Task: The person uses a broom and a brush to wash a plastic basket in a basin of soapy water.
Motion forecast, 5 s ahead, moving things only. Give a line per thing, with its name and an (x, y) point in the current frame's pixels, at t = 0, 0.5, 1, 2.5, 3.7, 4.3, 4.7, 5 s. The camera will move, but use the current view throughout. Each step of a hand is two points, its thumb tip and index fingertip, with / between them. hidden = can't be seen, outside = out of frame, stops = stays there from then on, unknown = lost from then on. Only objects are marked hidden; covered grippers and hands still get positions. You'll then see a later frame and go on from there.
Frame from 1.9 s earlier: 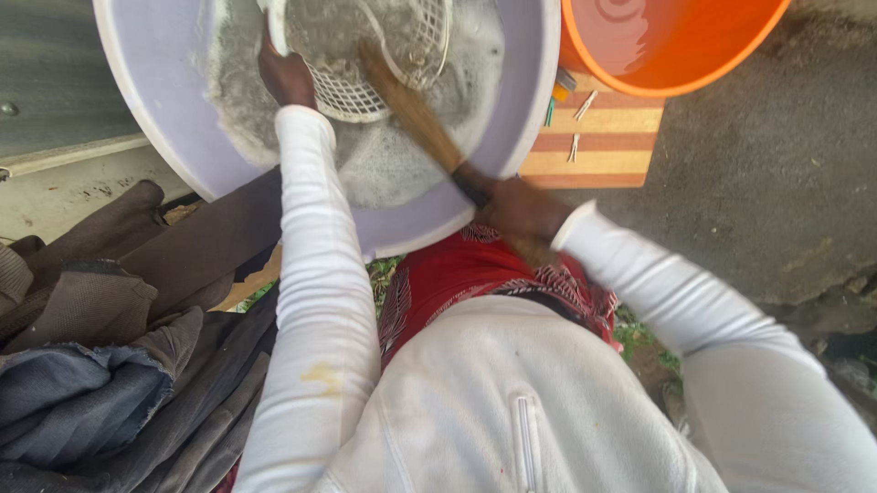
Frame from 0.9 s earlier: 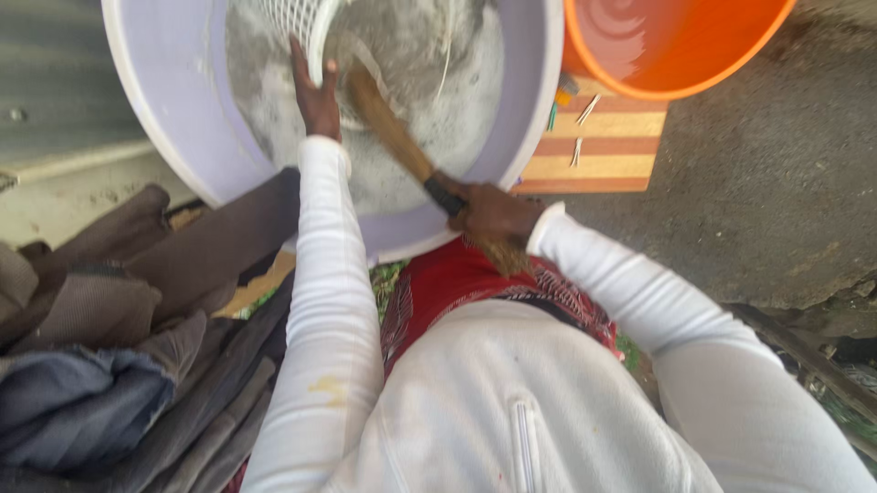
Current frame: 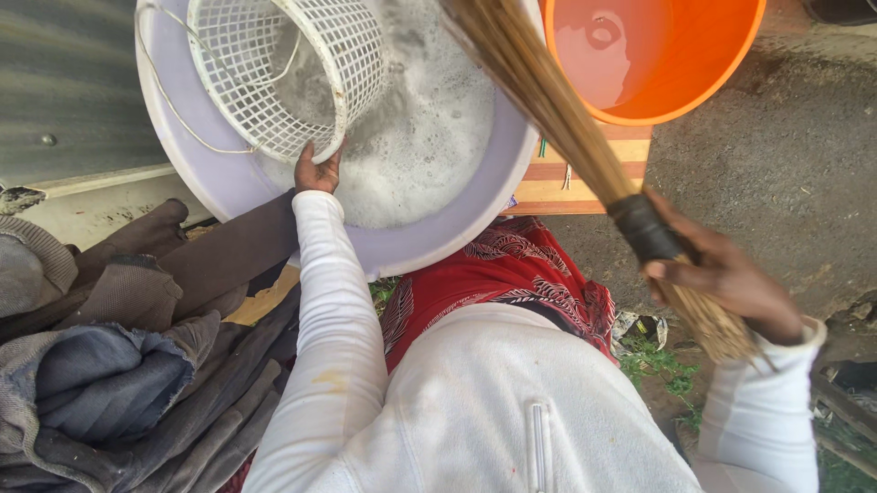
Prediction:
white plastic lattice basket: (290, 71) (314, 63) (297, 76) (336, 80) (335, 18) (367, 11) (369, 21) (375, 20)
straw hand broom with black binding: (589, 151) (431, 142) (417, 154) (834, 287) (695, 248) (730, 129) (744, 22) outside
left hand: (308, 142)/(322, 137) (329, 127)/(302, 108) (283, 82)/(251, 68) (268, 125)/(284, 116) (232, 111)/(236, 78) (292, 67)/(290, 69) (317, 64)/(313, 69) (330, 55)/(320, 75)
right hand: (653, 275)/(648, 195) (497, 251)/(484, 186) (524, 276)/(503, 228) (736, 355)/(758, 353) (645, 293)/(663, 284) (721, 152)/(725, 144) (751, 13)/(736, 9) outside

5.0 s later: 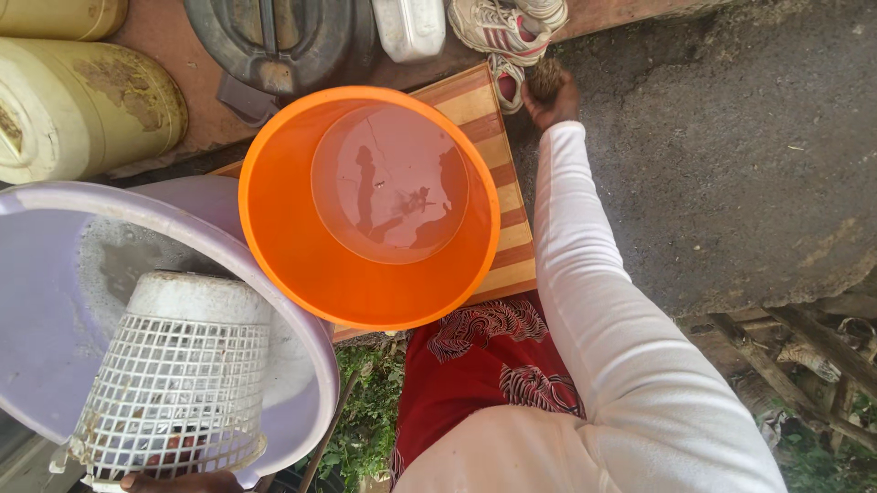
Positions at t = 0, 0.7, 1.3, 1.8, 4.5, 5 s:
white plastic lattice basket: (181, 381) (177, 368) (205, 407) stops
straw hand broom with black binding: (544, 78) (508, 100) (508, 100) hidden hidden hidden
left hand: (134, 479)/(150, 454) (151, 475)/(173, 443) outside outside outside outside
right hand: (562, 60)/(547, 57) (517, 258)/(520, 255) outside outside unknown

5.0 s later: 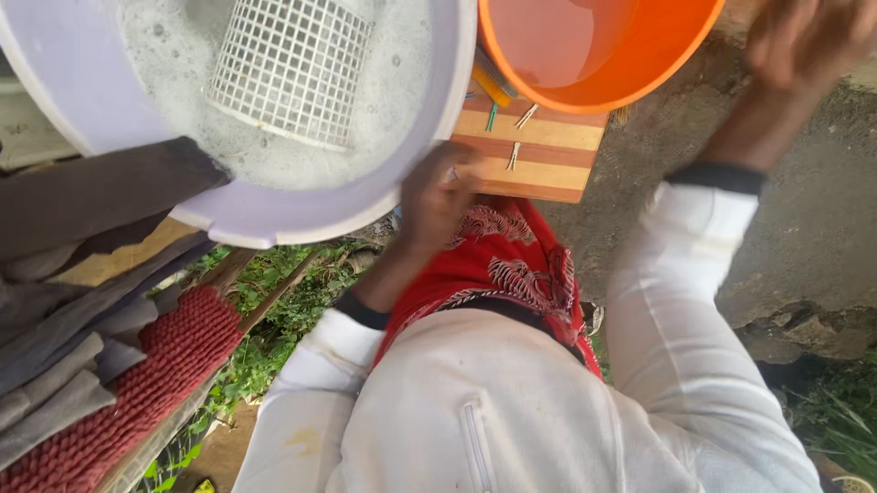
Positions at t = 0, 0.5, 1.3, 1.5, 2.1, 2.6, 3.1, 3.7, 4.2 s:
white plastic lattice basket: (295, 62) (279, 33) (296, 30) (298, 40) (318, 63) (328, 60) (329, 58) (359, 66) (365, 72)
grey scrub brush with yellow bristles: (493, 79) (491, 98) (487, 132) (450, 150) (315, 8) (256, 82) outside (278, 77) (288, 94)
left hand: (476, 173)/(470, 161) (217, 115)/(237, 122) (254, 99)/(249, 97) (255, 102)/(250, 96) (269, 113)/(265, 112) (259, 114)/(267, 109) (280, 112)/(276, 104) (279, 108)/(293, 102) (273, 104)/(304, 99)
right hand: (757, 6)/(750, 0) (479, 98)/(493, 82) (494, 162)/(514, 136) (477, 180)/(493, 142) (343, 38)/(343, 7) (313, 93)/(284, 68) outside (336, 113)/(340, 89) (342, 122)/(323, 94)

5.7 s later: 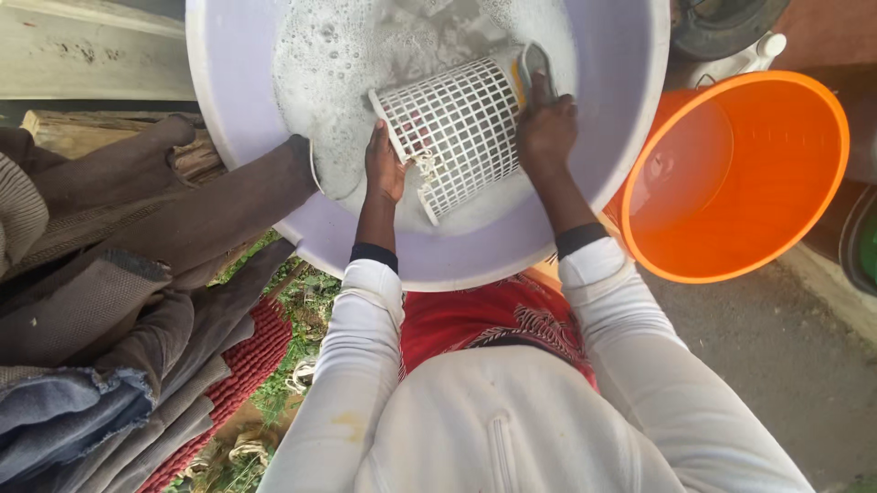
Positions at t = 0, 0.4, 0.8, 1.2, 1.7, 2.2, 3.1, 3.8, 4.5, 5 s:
white plastic lattice basket: (459, 126) (453, 122) (454, 116) (429, 119) (436, 130) (440, 136) (442, 113) (448, 133) (457, 123) (453, 107)
grey scrub brush with yellow bristles: (532, 77) (543, 66) (540, 46) (490, 59) (520, 59) (506, 42) (471, 54) (498, 54) (437, 126) (479, 106)
left hand: (380, 118)/(392, 111) (387, 132)/(385, 119) (403, 156)/(398, 136) (376, 120)/(372, 110) (377, 118)/(375, 110) (372, 129)/(374, 121) (379, 127)/(382, 116) (371, 97)/(393, 98) (378, 106)/(390, 103) (379, 101)/(389, 96)
right hand: (515, 116)/(529, 80) (538, 83)/(544, 61) (513, 70)/(528, 40) (507, 100)/(512, 55) (515, 86)/(528, 52) (493, 75)/(501, 35) (486, 81)/(481, 45) (492, 84)/(498, 58) (464, 138)/(464, 122) (488, 139)/(483, 101)

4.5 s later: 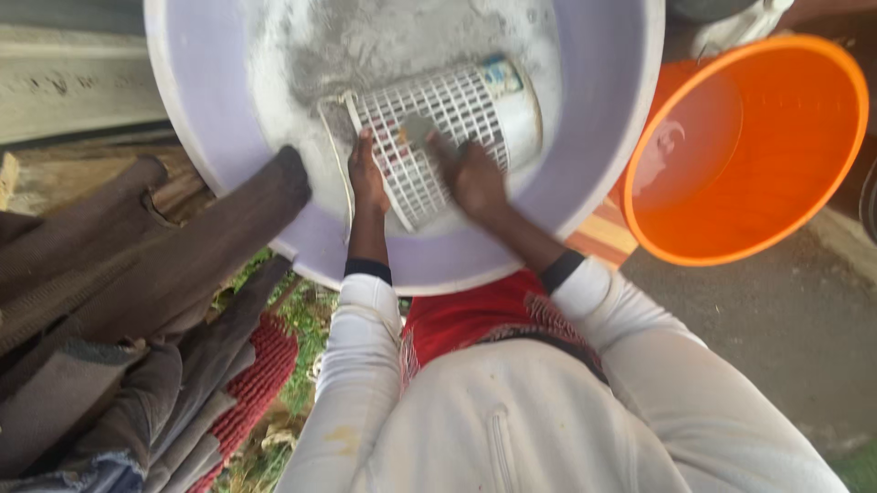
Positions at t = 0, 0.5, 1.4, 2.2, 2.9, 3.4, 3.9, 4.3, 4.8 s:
white plastic lattice basket: (445, 134) (439, 119) (436, 116) (439, 116) (443, 117) (444, 115) (448, 107) stops
grey scrub brush with yellow bristles: (425, 140) (464, 119) (475, 69) (474, 132) (490, 113) (518, 106) (517, 89) (485, 120) (471, 81)
left hand: (364, 125)/(376, 118) (364, 120)/(375, 113) (370, 118)/(358, 104) (366, 114)/(357, 103) (362, 116)/(366, 109) (365, 118)/(366, 110) (366, 113)/(366, 108) (366, 109)/(364, 101) (381, 143)/(368, 130)
right hand: (453, 150)/(452, 133) (476, 152)/(468, 115) (479, 105)/(485, 60) (477, 173)/(480, 128) (512, 146)/(493, 113) (517, 151)/(505, 111) (523, 140)/(505, 100) (497, 147)/(496, 103) (475, 111)/(491, 86)

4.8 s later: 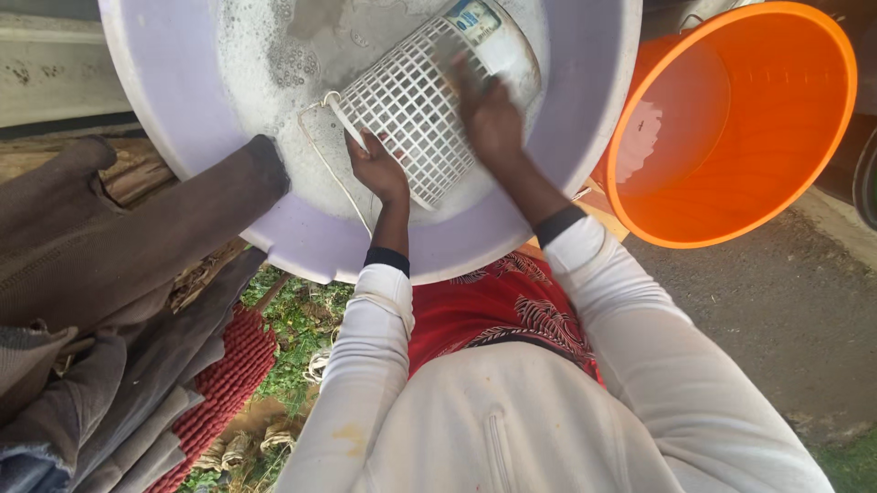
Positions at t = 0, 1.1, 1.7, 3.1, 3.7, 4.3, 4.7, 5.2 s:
grey scrub brush with yellow bristles: (458, 68) (425, 109) (534, 46) (490, 51) (484, 44) (495, 50) (453, 65) (465, 61)
left hand: (367, 134)/(353, 121) (346, 122)/(348, 122) (365, 131)/(365, 121) (389, 175)/(370, 154) (396, 176)/(375, 154) (346, 95)/(353, 96) (351, 122)/(351, 112) (363, 112)/(351, 97)
right hand: (463, 100)/(479, 73) (455, 135)/(440, 105) (519, 76)/(545, 39) (525, 74)/(535, 35) (467, 86)/(471, 44) (496, 80)/(502, 45) (466, 83)/(495, 62) (472, 97)/(470, 50)

